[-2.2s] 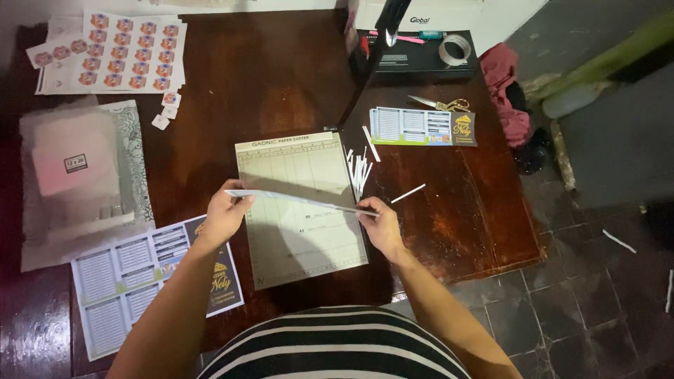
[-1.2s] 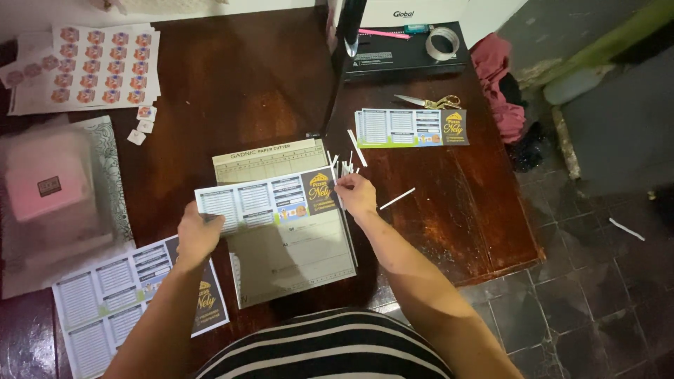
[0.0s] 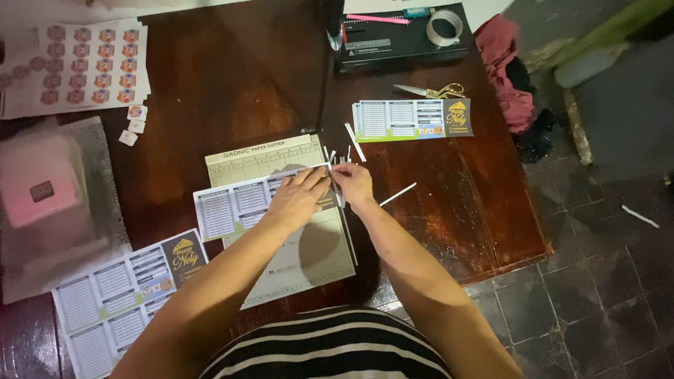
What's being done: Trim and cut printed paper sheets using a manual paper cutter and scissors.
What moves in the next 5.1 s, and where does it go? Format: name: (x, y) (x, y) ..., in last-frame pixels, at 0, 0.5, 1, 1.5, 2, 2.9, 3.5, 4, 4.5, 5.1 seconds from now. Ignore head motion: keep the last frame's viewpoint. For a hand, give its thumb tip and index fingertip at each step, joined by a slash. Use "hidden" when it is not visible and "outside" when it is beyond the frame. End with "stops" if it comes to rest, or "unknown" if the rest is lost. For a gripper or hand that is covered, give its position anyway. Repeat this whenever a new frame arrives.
narrow printed menu flyers: (263, 202) (263, 204) (262, 204) (263, 202) (264, 202) (264, 202) (263, 203) (263, 202) (257, 208) (248, 207)
black paper cutter blade arm: (330, 53) (330, 53) (330, 53) (330, 53) (330, 53) (330, 53) (330, 53) (330, 53) (313, 89) (329, 235)
left hand: (319, 211)/(327, 180) (319, 211)/(327, 180) (319, 211)/(327, 180) (318, 211)/(327, 180) (319, 211)/(327, 180) (318, 211)/(327, 181) (317, 211)/(326, 180) (317, 209)/(327, 178) (313, 210)/(319, 184) (306, 196)/(313, 183)
right hand: (333, 173)/(333, 170) (333, 173)/(332, 171) (337, 196)/(336, 191) (336, 186)/(333, 180) (334, 173)/(332, 169) (334, 179)/(332, 173) (336, 193)/(334, 187) (393, 106)/(384, 101) (308, 13)/(320, 16) (358, 333)/(363, 279)

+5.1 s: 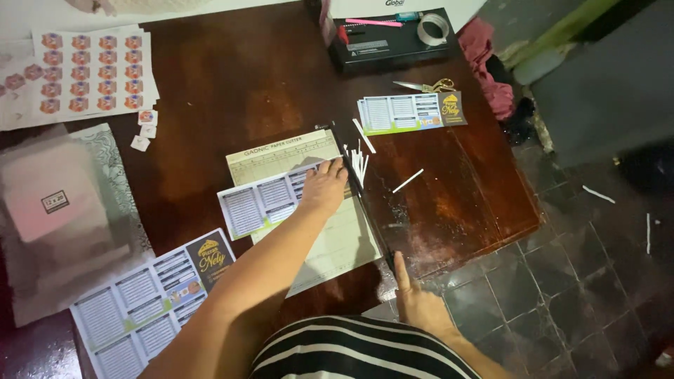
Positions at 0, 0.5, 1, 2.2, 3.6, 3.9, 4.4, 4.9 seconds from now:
narrow printed menu flyers: (282, 200) (286, 198) (287, 199) (299, 194) (352, 205) stops
black paper cutter blade arm: (369, 216) (391, 197) hidden (382, 45) stops
left hand: (338, 184)/(342, 173) (338, 190)/(342, 174) (341, 198)/(344, 172) (250, 215)/(241, 205) (351, 211)/(356, 158) stops
right hand: (406, 302)/(406, 252) (442, 266)/(422, 218) unknown

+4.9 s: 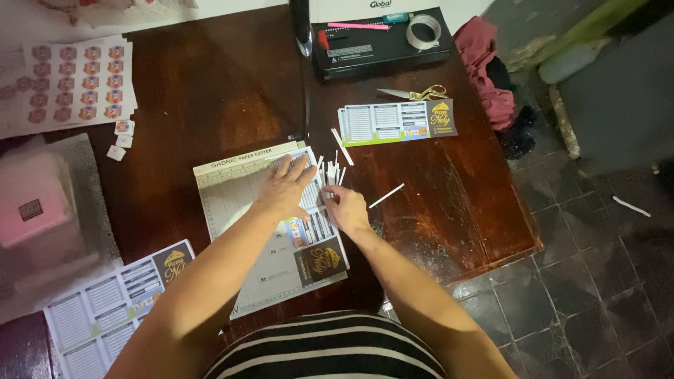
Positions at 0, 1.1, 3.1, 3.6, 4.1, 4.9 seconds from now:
black paper cutter blade arm: (304, 54) (304, 54) hidden (316, 192) (328, 219) (327, 216)
left hand: (304, 225)/(314, 167) (306, 224)/(316, 166) (303, 218)/(307, 161) (300, 218)/(301, 158) stops

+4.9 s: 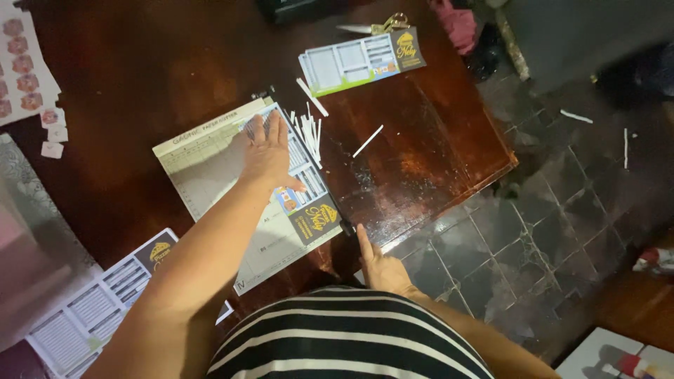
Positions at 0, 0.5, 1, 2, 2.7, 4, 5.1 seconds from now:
narrow printed menu flyers: (295, 177) (297, 176) (302, 183) (298, 179) (257, 174) (235, 171) (234, 173)
black paper cutter blade arm: (320, 179) (339, 174) (310, 93) outside stops
left hand: (298, 194)/(279, 119) (300, 195)/(280, 120) (302, 198)/(284, 123) (302, 196)/(271, 121) (244, 169)/(246, 143) (293, 167)/(295, 139) (291, 167)/(295, 138)
right hand: (367, 266)/(368, 224) (402, 242)/(366, 187) unknown

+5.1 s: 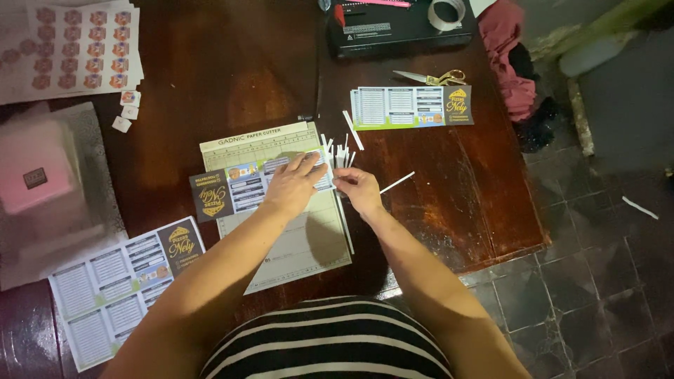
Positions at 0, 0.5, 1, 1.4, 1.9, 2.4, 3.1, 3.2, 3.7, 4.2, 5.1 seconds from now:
narrow printed menu flyers: (262, 186) (261, 186) (261, 184) (255, 186) (252, 186) (249, 184) (264, 183) (265, 184) (328, 175) (396, 213) (424, 117)
black paper cutter blade arm: (321, 34) (321, 34) (326, 150) (328, 219) (324, 214) (317, 57) (327, 14) stops
left hand: (314, 193)/(325, 167) (312, 192)/(323, 167) (305, 185)/(317, 163) (305, 181)/(312, 164) (305, 187)/(312, 163) (307, 190)/(313, 159) (317, 194)/(308, 144) (318, 192)/(310, 142) (343, 176)/(338, 161) (432, 239)/(436, 225) (313, 185)/(311, 179)
right hand: (335, 182)/(334, 175) (365, 115)/(360, 117) unknown

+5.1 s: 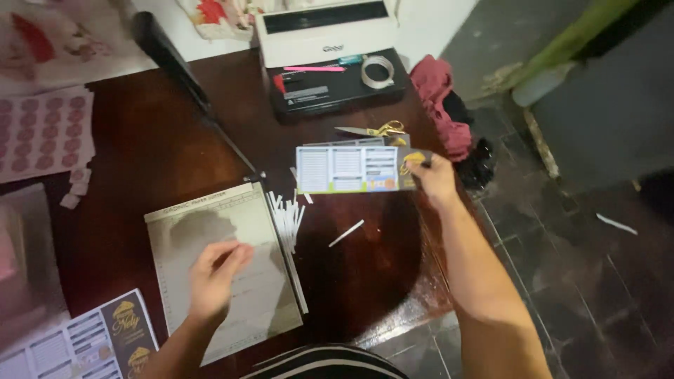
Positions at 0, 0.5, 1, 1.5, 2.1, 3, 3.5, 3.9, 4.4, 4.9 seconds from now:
narrow printed menu flyers: (360, 169) (360, 155) (349, 147) stops
full printed double-menu sheets: (79, 347) (79, 347) (79, 347) (79, 347) (79, 347) (71, 358) (50, 347) (128, 240) (217, 222) (220, 214)
right hand: (407, 165)/(408, 160) (393, 142)/(396, 135) (356, 232)/(361, 220) (170, 327)/(171, 307) (124, 289)/(119, 282) (85, 304)/(84, 290) (93, 296)/(97, 291) (214, 256)/(218, 249) (245, 234)/(243, 223) (257, 234)/(255, 221)

